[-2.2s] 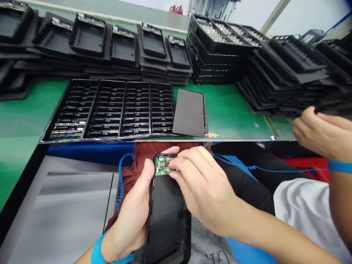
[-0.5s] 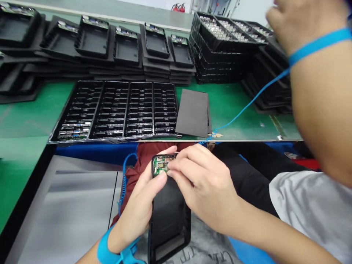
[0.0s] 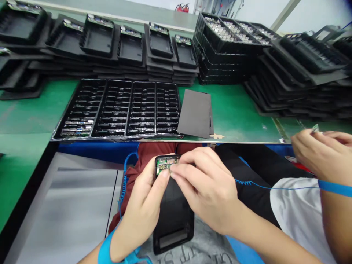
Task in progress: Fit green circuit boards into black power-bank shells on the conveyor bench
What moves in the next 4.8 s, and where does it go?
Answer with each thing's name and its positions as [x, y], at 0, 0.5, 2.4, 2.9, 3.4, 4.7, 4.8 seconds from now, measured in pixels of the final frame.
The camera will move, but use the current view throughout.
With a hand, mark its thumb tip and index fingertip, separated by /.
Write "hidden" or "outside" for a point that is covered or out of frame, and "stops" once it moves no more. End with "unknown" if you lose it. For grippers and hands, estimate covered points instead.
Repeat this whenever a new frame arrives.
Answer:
black power-bank shell with green circuit board: [173, 205] [174, 203] hidden hidden [222, 174] [210, 177] [211, 177]
right hand: [180, 171]/[172, 172] [185, 166]/[185, 159] unknown

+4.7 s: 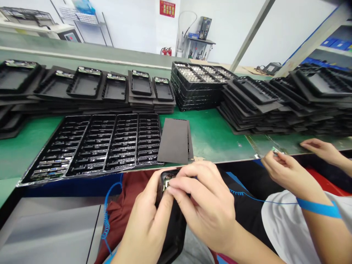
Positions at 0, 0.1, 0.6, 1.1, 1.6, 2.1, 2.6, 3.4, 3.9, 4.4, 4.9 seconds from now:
black power-bank shell with green circuit board: [173, 219] [174, 218] [179, 214] [181, 212] [182, 209] [181, 207] [180, 201] [186, 216] [185, 212] [173, 203] [178, 201]
left hand: [172, 191]/[170, 166] [173, 193]/[172, 168] [177, 188]/[182, 165] [179, 188]/[184, 164] [180, 188]/[185, 166] [178, 188]/[185, 166] [182, 189]/[189, 164] [186, 192]/[188, 172] [181, 181]/[178, 165] [164, 181]/[161, 163] [168, 165]/[171, 157]
right hand: [178, 184]/[172, 188] [180, 185]/[172, 189] [184, 183]/[176, 187] [191, 188]/[181, 190] [190, 185]/[183, 188] [189, 187]/[183, 189] [189, 185]/[186, 191] [196, 186]/[189, 190] [210, 180]/[209, 188] [224, 162]/[222, 167] [213, 135]/[214, 133]

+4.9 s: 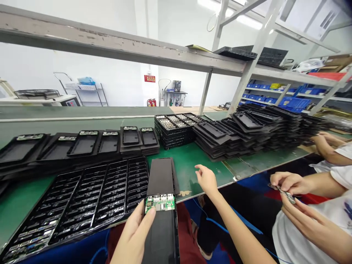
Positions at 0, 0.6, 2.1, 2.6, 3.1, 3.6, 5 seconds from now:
black power-bank shell with green circuit board: [161, 235] [154, 246] [159, 245] [160, 239] [162, 247] [161, 251] [158, 252]
left hand: [152, 203]/[155, 197] [157, 210]/[153, 198] [159, 204]/[161, 193] [160, 207]/[156, 192] [147, 205]/[162, 197] [147, 207]/[162, 198] [142, 210]/[159, 200]
right hand: [193, 170]/[194, 167] [191, 176]/[192, 172] [191, 178]/[192, 177] [172, 210]/[171, 203] [171, 209]/[168, 203] [166, 213]/[160, 211] [163, 215]/[158, 218]

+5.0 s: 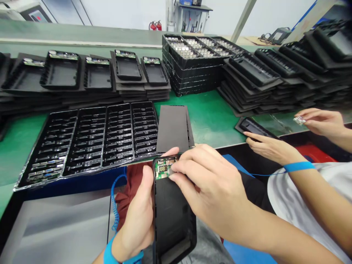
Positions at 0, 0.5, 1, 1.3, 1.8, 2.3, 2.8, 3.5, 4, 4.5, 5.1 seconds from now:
black power-bank shell with green circuit board: [174, 210] [173, 209] [171, 210] [168, 207] [169, 210] [170, 207] [175, 200] [174, 201] [172, 202] [172, 191] [178, 192]
left hand: [149, 162]/[172, 151] [147, 162]/[169, 150] [157, 173]/[161, 151] [161, 174]/[165, 153] [157, 184]/[152, 156] [159, 177]/[153, 157] [160, 166]/[161, 153] [156, 168]/[155, 153] [154, 172]/[154, 154] [157, 170]/[155, 156] [176, 161]/[176, 157]
right hand: [180, 170]/[172, 173] [174, 168]/[169, 179] [168, 170]/[165, 177] [170, 172]/[167, 180] [172, 176]/[167, 179] [177, 171]/[180, 161] [182, 163]/[183, 165] [177, 171]/[179, 146] [178, 169]/[176, 148] [176, 162]/[174, 159] [176, 167]/[172, 162]

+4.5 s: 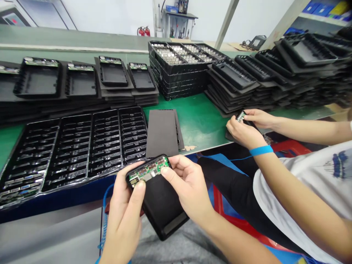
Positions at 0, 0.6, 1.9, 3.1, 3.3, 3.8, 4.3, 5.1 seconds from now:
black power-bank shell with green circuit board: [158, 198] [164, 199] [160, 203] [155, 190] [151, 180] [125, 160] [156, 129] [157, 134]
dark grey foam sheet: [162, 133] [162, 133] [162, 133] [162, 133] [162, 133] [162, 133] [162, 133] [160, 142]
left hand: [143, 178]/[142, 163] [162, 168]/[162, 163] [152, 174]/[150, 160] [145, 168]/[147, 155] [138, 164]/[139, 154] [115, 157]/[119, 150] [136, 129]/[139, 125] [152, 129]/[151, 128]
right hand: [161, 168]/[160, 166] [162, 173]/[158, 169] [167, 168]/[166, 163] [157, 159]/[159, 151] [152, 161]/[152, 153] [135, 145]/[138, 140] [162, 126]/[165, 122] [163, 132]/[166, 128]

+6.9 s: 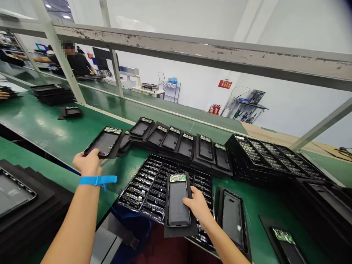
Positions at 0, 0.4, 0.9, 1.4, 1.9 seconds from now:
black power-bank shell with green circuit board: [178, 201] [182, 202] [187, 189] stops
dark grey foam sheet: [179, 208] [182, 209] [186, 191] stops
black power-bank shell with green circuit board: [103, 142] [159, 180] [209, 251] [220, 259] [221, 258]
dark grey foam sheet: [108, 147] [163, 188] [200, 235] [205, 239] [208, 238]
left hand: [99, 144]/[95, 143] [147, 187]/[140, 182] [209, 230]/[200, 204] [213, 237]/[207, 219] [214, 240]/[217, 231]
right hand: [184, 198]/[182, 190] [191, 195]/[191, 185] [214, 233]/[214, 211] [238, 226]/[232, 223] [237, 228]/[233, 232]

